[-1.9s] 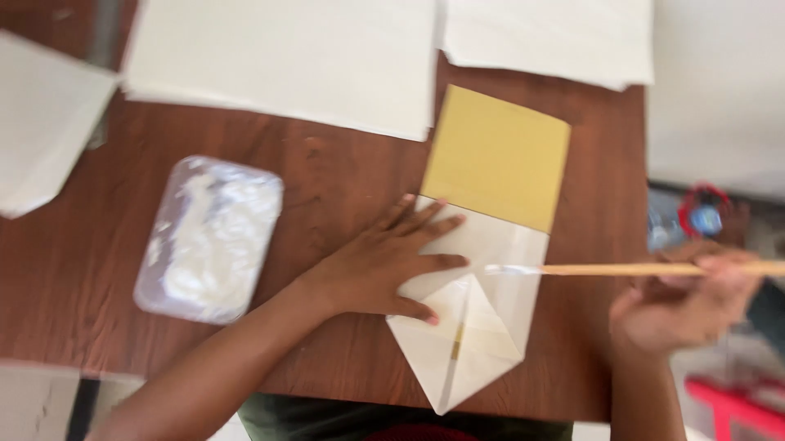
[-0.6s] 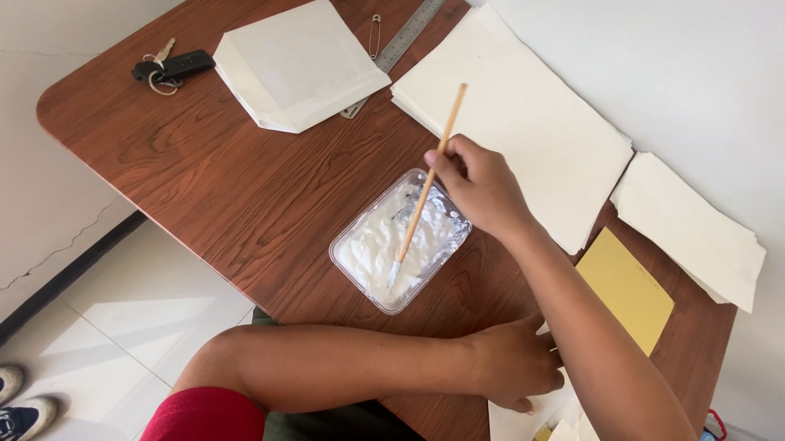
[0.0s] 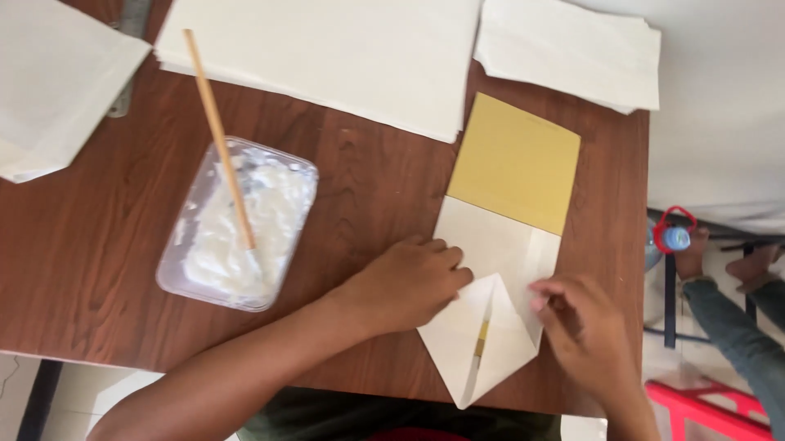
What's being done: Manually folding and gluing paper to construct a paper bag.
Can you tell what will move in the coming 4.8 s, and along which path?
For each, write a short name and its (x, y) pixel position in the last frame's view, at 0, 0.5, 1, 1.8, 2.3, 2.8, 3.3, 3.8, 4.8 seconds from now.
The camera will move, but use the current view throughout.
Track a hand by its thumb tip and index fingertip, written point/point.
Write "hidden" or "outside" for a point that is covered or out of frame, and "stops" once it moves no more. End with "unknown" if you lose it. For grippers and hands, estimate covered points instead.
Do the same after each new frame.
left hand: (448, 287)/(448, 286) (458, 299)/(456, 299) (457, 299)/(459, 303) (460, 304)/(462, 308) (463, 305)/(465, 299) (452, 308)/(458, 314) (456, 311)/(457, 314) (435, 343)/(484, 318) (475, 380)/(494, 329)
right hand: (537, 301)/(533, 289) (503, 322)/(509, 319) (510, 327)/(513, 320) (531, 328)/(511, 324) (544, 328)/(518, 331) (552, 329)/(524, 325) (485, 373)/(477, 350) (471, 407)/(478, 354) (481, 405)/(490, 349)

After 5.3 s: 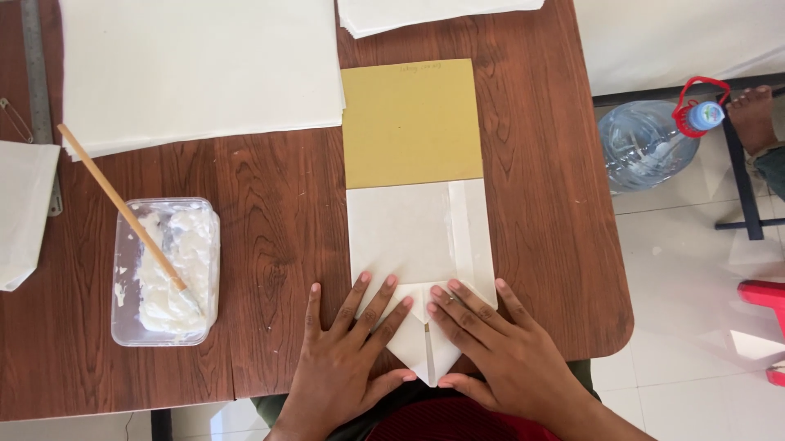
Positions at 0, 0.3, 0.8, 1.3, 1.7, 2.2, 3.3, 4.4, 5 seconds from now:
wooden glue brush: (131, 218) (131, 218) (131, 218) (138, 213) (31, 153) (94, 192) (466, 198) (564, 399) (565, 400)
partly folded white paper bag: (421, 272) (425, 272) (448, 231) stops
left hand: (422, 375)/(413, 296) (422, 370)/(404, 292) (387, 368)/(375, 301) (375, 343)/(371, 292) (380, 344)/(376, 296) (372, 343)/(370, 301) (384, 328)/(380, 303) (412, 293)/(430, 263) (411, 292)/(429, 260)
right hand: (433, 379)/(429, 304) (441, 374)/(440, 303) (278, 256)/(273, 244) (86, 211)/(102, 211) outside/(45, 171) (44, 225)/(97, 212) (523, 178)/(491, 197) (592, 410)/(579, 402) (594, 413)/(587, 409)

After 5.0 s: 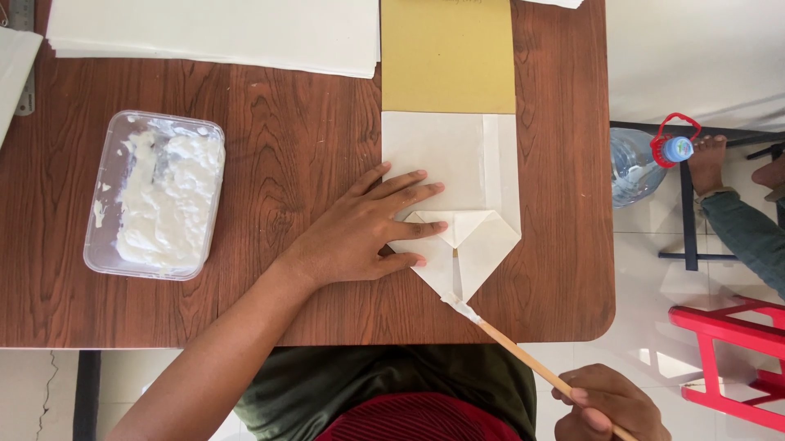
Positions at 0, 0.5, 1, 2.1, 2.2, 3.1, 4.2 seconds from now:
wooden glue brush: (552, 380) (578, 370) (568, 377) (587, 370) (591, 377) (580, 379) (599, 314)
left hand: (421, 258)/(443, 230) (422, 260)/(444, 231) (424, 259)/(444, 229) (425, 259)/(446, 229) (425, 259)/(446, 229) (424, 258)/(447, 230) (412, 243)/(438, 233)
right hand: (581, 391)/(577, 386) (610, 405)/(611, 401) (624, 415)/(594, 399) (616, 390)/(593, 372) (629, 396)/(601, 380) (621, 403)/(598, 383) (685, 333)/(667, 355)

